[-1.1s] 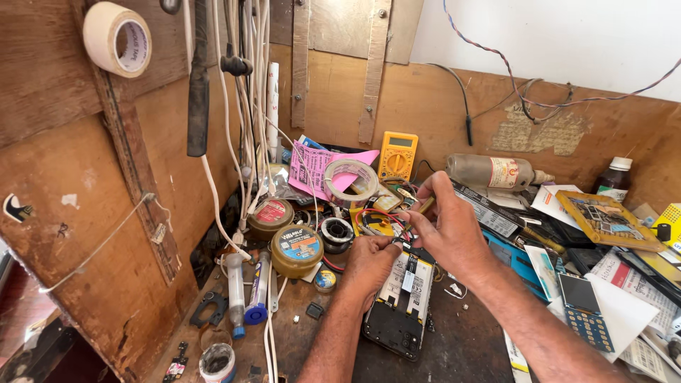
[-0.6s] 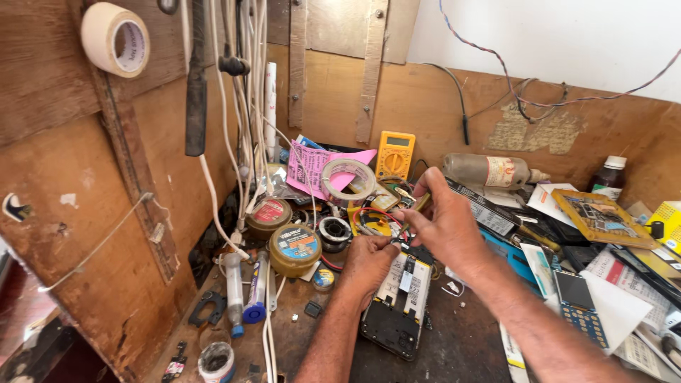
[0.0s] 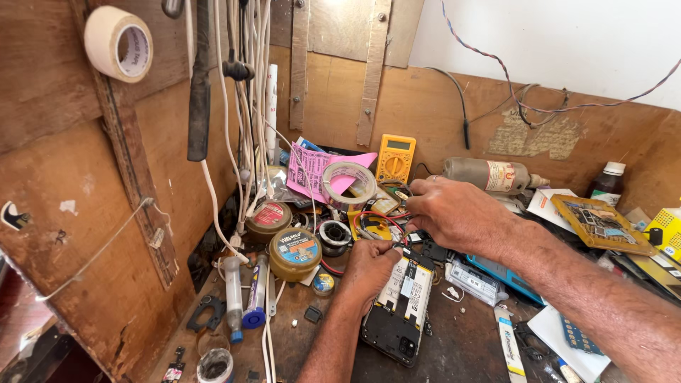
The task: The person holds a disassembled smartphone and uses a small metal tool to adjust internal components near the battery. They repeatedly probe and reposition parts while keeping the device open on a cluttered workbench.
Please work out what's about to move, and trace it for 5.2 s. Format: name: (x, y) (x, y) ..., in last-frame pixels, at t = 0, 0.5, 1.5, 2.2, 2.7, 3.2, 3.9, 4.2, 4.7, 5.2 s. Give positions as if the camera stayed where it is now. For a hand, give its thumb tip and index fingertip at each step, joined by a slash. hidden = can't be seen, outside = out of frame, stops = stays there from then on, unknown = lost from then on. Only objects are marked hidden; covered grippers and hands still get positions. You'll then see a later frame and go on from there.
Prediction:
opened black smartphone: (400, 306) (399, 308) (399, 307) (399, 307) (398, 307) (399, 300) (402, 306) (421, 279) (385, 221) (368, 225)
small yellow-handled screwdriver: (413, 226) (414, 227) (416, 229) (417, 228) (417, 228) (471, 209) (448, 245) (491, 236) (448, 245) (449, 236)
left hand: (402, 251)/(411, 254) (403, 252)/(411, 257) (401, 252)/(409, 256) (402, 254)/(410, 259) (401, 252)/(409, 256) (401, 246)/(410, 247) (408, 255)/(406, 249) (377, 211)/(399, 223) (424, 241)/(418, 231) (395, 234)/(387, 218)
right hand: (412, 230)/(412, 216) (417, 228)/(416, 223) (421, 237)/(417, 224) (424, 236)/(418, 227) (418, 239)/(415, 224) (466, 223)/(464, 232) (435, 256)/(434, 267) (473, 242)/(469, 250) (433, 244)/(429, 251) (457, 240)/(450, 242)

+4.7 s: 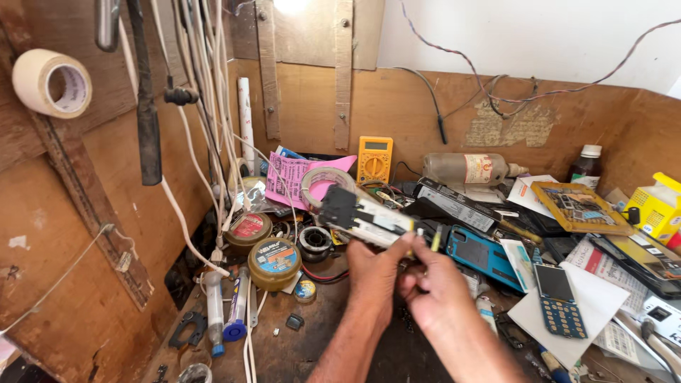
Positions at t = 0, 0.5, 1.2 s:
opened black smartphone: (370, 221) (353, 227) (353, 221)
left hand: (409, 239)/(403, 229) (379, 234)/(372, 219) (384, 242)/(375, 226)
right hand: (420, 240)/(417, 247) (442, 235)/(436, 237) (418, 249)/(430, 218)

